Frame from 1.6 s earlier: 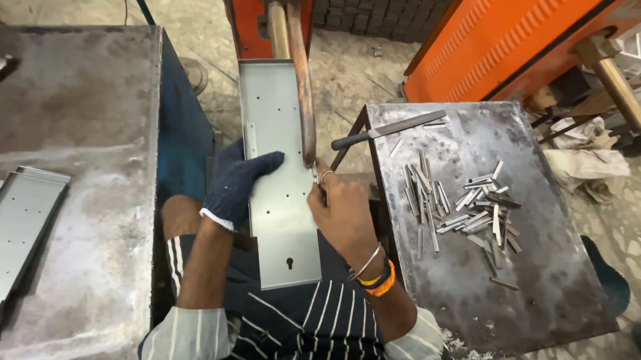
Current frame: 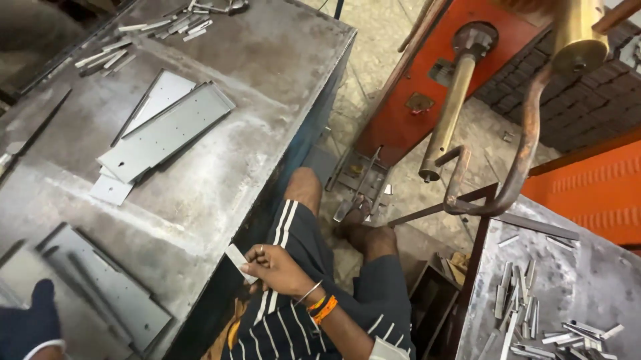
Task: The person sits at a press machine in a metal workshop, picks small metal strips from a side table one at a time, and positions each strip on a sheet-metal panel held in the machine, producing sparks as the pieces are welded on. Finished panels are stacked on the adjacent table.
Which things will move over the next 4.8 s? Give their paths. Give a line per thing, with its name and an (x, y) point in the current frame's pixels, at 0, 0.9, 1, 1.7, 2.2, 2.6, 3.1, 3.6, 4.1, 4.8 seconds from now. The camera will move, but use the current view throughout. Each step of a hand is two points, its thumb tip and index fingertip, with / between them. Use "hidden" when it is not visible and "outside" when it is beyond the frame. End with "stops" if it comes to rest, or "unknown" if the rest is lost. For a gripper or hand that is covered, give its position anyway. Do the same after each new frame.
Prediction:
grey sheet-metal panel: (166, 132) (172, 140) (176, 145) (245, 185) (237, 152) (308, 194) (322, 228) (360, 239) (354, 246) (269, 211)
grey sheet-metal panel: hidden hidden hidden hidden (346, 222) (346, 222) (346, 222) (255, 239) (259, 237) (245, 168)
grey sheet-metal panel: (155, 105) (155, 105) (169, 107) (238, 154) (247, 170) (261, 197) stops
grey sheet-metal panel: (110, 188) (110, 188) (122, 197) (182, 243) (205, 245) stops
flat metal gauge bar: (240, 263) (263, 236) (259, 237) (256, 244) (300, 215) (346, 219) (356, 234) (394, 245) (391, 245) (295, 200)
right hand: (244, 264)/(246, 266) (265, 236)/(260, 234) (264, 238)/(259, 236) (261, 245)/(257, 241) (296, 223)/(294, 212) (336, 221)/(339, 216) (339, 230)/(336, 230) (379, 242)/(373, 249) (375, 243)/(371, 248) (286, 203)/(289, 208)

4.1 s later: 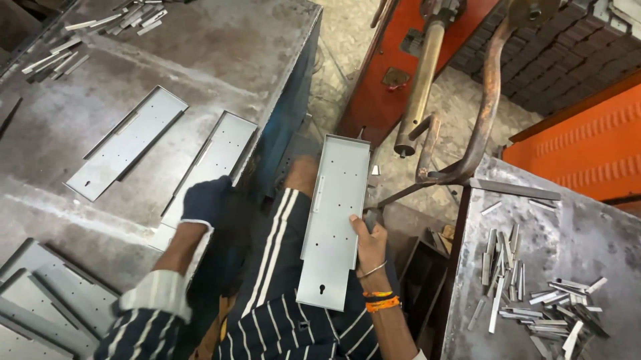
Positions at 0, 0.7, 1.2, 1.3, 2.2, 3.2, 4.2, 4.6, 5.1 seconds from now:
grey sheet-metal panel: (334, 222) (245, 196) (232, 201) (233, 203) (256, 202) (335, 240) (353, 251) (353, 228) (355, 230)
grey sheet-metal panel: (228, 220) (210, 152) (200, 164) (200, 164) (207, 164) (200, 165) stops
flat metal gauge bar: (371, 218) (271, 182) (259, 185) (257, 187) (288, 192) (426, 257) (472, 268) (364, 251) (380, 244)
left hand: (229, 192)/(229, 186) (226, 111)/(228, 102) (212, 94)/(202, 71) (205, 113)/(177, 95) (234, 184)/(191, 138) (340, 209)/(344, 208) (356, 224)/(357, 219) stops
right hand: (354, 217)/(350, 223) (261, 186)/(265, 191) (250, 190)/(253, 197) (249, 192)/(253, 196) (274, 195)/(270, 195) (417, 253)/(418, 255) (461, 256)/(466, 262) (359, 247)/(370, 244) (369, 236)/(372, 222)

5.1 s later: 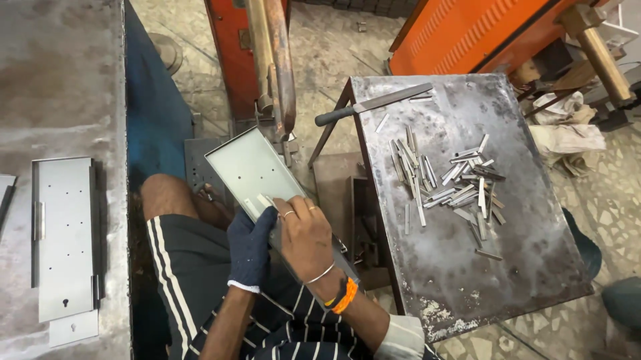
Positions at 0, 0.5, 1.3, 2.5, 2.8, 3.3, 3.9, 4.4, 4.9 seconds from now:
grey sheet-metal panel: (278, 210) (271, 218) (282, 201) (273, 150) (272, 175) (121, 235) outside stops
grey sheet-metal panel: (65, 238) (65, 238) (65, 238) (65, 238) (65, 238) (65, 238) (65, 238) (81, 234) (55, 222)
flat metal gauge bar: (297, 215) (306, 200) (314, 171) (317, 170) (318, 193) (245, 249) (165, 310) (200, 283) (205, 245)
small metal strip: (266, 203) (296, 180) (301, 152) (298, 128) (301, 160) hidden hidden hidden hidden
left hand: (269, 210)/(270, 204) (263, 211)/(262, 198) (271, 180)/(265, 160) (263, 138)/(259, 122) (266, 171)/(261, 149) (151, 227)/(133, 216) outside (78, 243)/(55, 247) (43, 239)/(52, 238)
right hand: (281, 214)/(278, 200) (300, 201)/(305, 182) (302, 168)/(304, 143) (310, 173)/(312, 144) (313, 196)/(313, 171) (221, 244)/(243, 247) (175, 310)/(182, 309) (211, 285)/(212, 286) (215, 249)/(213, 248)

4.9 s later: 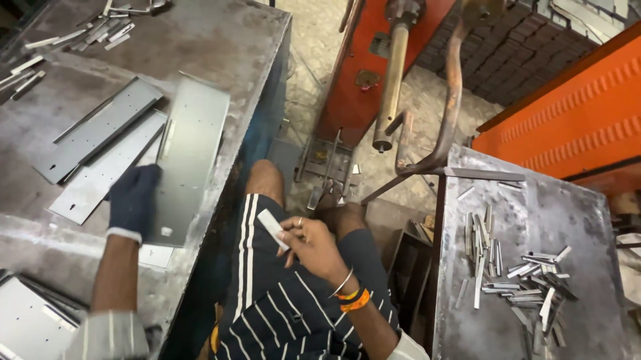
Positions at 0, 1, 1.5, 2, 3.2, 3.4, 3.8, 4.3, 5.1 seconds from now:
grey sheet-metal panel: (187, 162) (343, 235) (379, 236) (384, 236) (432, 225) (435, 228) (437, 228) (442, 188) (466, 204)
flat metal gauge bar: (273, 229) (458, 290) (364, 241) hidden (414, 214) (410, 214) (408, 217) (412, 205) (415, 225)
small metal strip: (461, 293) (460, 285) (381, 230) (392, 232) (435, 189) (432, 192) (430, 196) (437, 169) (438, 186)
left hand: (158, 171)/(161, 173) (304, 213)/(309, 212) (344, 233)/(346, 227) (348, 238)/(350, 232) (376, 205)/(374, 186) (375, 201)/(374, 186) (373, 200)/(373, 186) (379, 154)/(380, 143) (374, 184)/(375, 171)
right hand: (281, 236)/(277, 234) (452, 285)/(465, 291) (363, 242)/(371, 236) (368, 242)/(368, 229) (405, 209)/(416, 201) (405, 204)/(412, 206) (407, 204)/(414, 199) (408, 204)/(414, 193) (405, 220)/(412, 220)

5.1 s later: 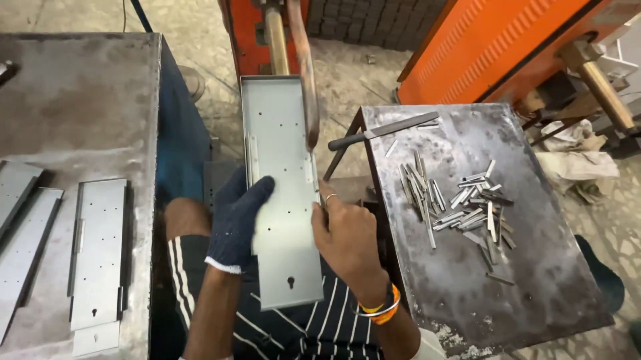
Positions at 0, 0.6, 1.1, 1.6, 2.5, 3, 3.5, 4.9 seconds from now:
grey sheet-metal panel: (282, 192) (71, 359) outside stops
grey sheet-metal panel: (100, 254) (100, 254) (100, 254) (108, 259) (151, 233) (281, 248) (275, 252) (289, 257)
flat metal gauge bar: (324, 208) (167, 320) (165, 333) (194, 291) (285, 223) (413, 213) (412, 225) (319, 230)
small metal strip: hidden hidden hidden hidden hidden hidden (407, 226) (304, 218)
left hand: (268, 187)/(270, 172) (88, 340)/(81, 339) outside (103, 268)/(74, 271) (139, 238)/(143, 225) (263, 239)/(270, 238) (261, 265)/(264, 242) (282, 255)/(285, 246)
right hand: (312, 208)/(321, 205) (178, 324)/(196, 322) (175, 333)/(189, 328) (196, 303)/(192, 294) (286, 231)/(284, 228) (405, 213)/(411, 214) (407, 224)/(422, 225) (316, 233)/(326, 213)

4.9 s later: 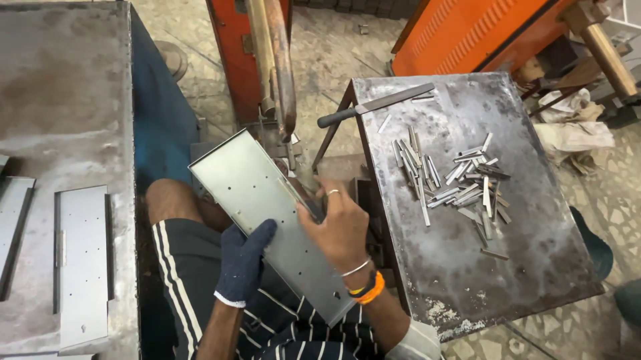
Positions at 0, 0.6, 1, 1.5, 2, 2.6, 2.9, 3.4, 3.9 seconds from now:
grey sheet-metal panel: (275, 228) (278, 209) (281, 197) (273, 184) (264, 149) (264, 171) (196, 213) outside outside
flat metal gauge bar: (306, 200) (314, 187) (316, 170) (316, 176) (313, 160) (316, 181) (253, 224) (149, 294) (167, 274)
small metal strip: (290, 188) (296, 164) (299, 153) (298, 149) (289, 112) (297, 142) (221, 164) hidden hidden
left hand: (269, 227)/(272, 217) (275, 197)/(268, 178) (272, 174)/(265, 153) (264, 154)/(256, 135) (255, 124)/(251, 107) (253, 157)/(251, 141) (193, 198)/(186, 181) outside (78, 294)/(3, 309)
right hand: (303, 203)/(314, 182) (303, 184)/(306, 161) (301, 168)/(308, 157) (300, 166)/(307, 140) (304, 160)/(301, 132) (302, 180)/(317, 180) (226, 182)/(250, 189) (154, 308)/(182, 303) (174, 282)/(200, 281)

